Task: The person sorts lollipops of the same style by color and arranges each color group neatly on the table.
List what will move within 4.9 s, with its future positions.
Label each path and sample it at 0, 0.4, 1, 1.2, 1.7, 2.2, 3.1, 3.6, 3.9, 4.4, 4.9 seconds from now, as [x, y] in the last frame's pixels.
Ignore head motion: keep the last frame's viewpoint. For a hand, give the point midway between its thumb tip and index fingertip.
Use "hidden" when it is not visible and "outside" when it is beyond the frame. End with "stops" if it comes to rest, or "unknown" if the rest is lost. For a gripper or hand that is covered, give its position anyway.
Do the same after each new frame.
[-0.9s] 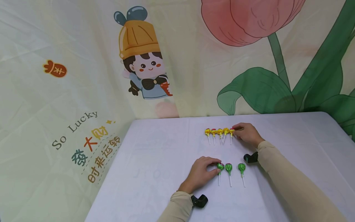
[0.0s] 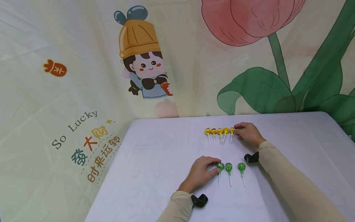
right hand: [224, 128] [222, 129] [223, 129] [224, 128] [229, 125] [236, 127] [243, 142] [256, 145] [260, 148] [261, 152] [263, 156]

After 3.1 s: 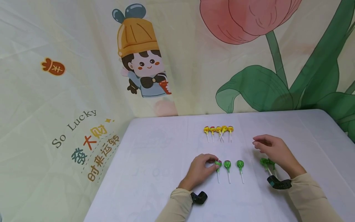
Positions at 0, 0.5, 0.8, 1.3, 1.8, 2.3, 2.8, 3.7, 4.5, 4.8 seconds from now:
green lollipop: [218, 167] [218, 167] [218, 167] [218, 167] [218, 167] [217, 167] [216, 164] [211, 157] [210, 152] [208, 151]
right hand: [242, 140] [254, 142] [258, 145] [259, 149] [261, 154] stops

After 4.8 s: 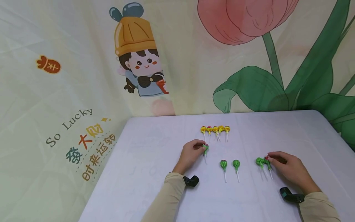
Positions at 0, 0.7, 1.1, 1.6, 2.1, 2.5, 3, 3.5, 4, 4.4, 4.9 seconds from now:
green lollipop with red top: [268, 163] [268, 163] [268, 163] [268, 163] [268, 163] [268, 163] [268, 163] [269, 163] [270, 161] [269, 159] [259, 152]
left hand: [196, 144] [195, 141] [195, 140] [195, 140] [195, 140] [193, 140] [192, 141] [192, 143] [197, 151] [202, 158] [208, 163]
right hand: [256, 154] [256, 154] [256, 154] [255, 154] [255, 156] [255, 157] [256, 157] [255, 155] [258, 153] [256, 151] [247, 145]

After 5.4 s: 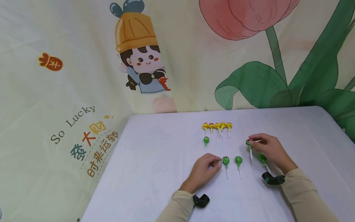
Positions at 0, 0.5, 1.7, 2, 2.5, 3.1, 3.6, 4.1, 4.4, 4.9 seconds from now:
green lollipop with red top: [250, 146] [237, 143] [221, 139] [219, 139] [217, 140] [214, 143] stops
right hand: [237, 139] [225, 138] [210, 134] [208, 134] [206, 136] [202, 140] stops

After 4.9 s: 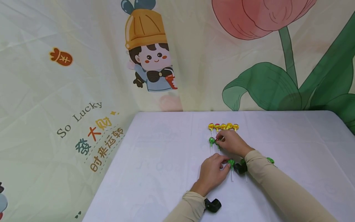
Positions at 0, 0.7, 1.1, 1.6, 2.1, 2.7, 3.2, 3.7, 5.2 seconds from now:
right hand: [206, 141] [206, 140] [207, 140] [209, 140] [215, 140] [231, 138] [245, 140] [255, 142] [254, 155]

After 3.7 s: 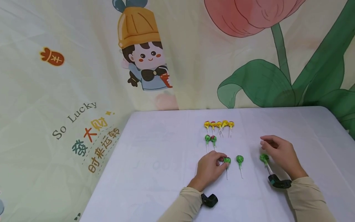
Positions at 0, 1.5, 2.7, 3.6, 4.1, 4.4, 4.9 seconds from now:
green lollipop: [227, 163] [226, 165] [225, 163] [221, 154] [218, 149] [216, 145] [216, 144]
left hand: [217, 159] [216, 161] [215, 158] [211, 150] [209, 144] [208, 139] [207, 139]
right hand: [250, 139] [250, 151] [249, 155] stops

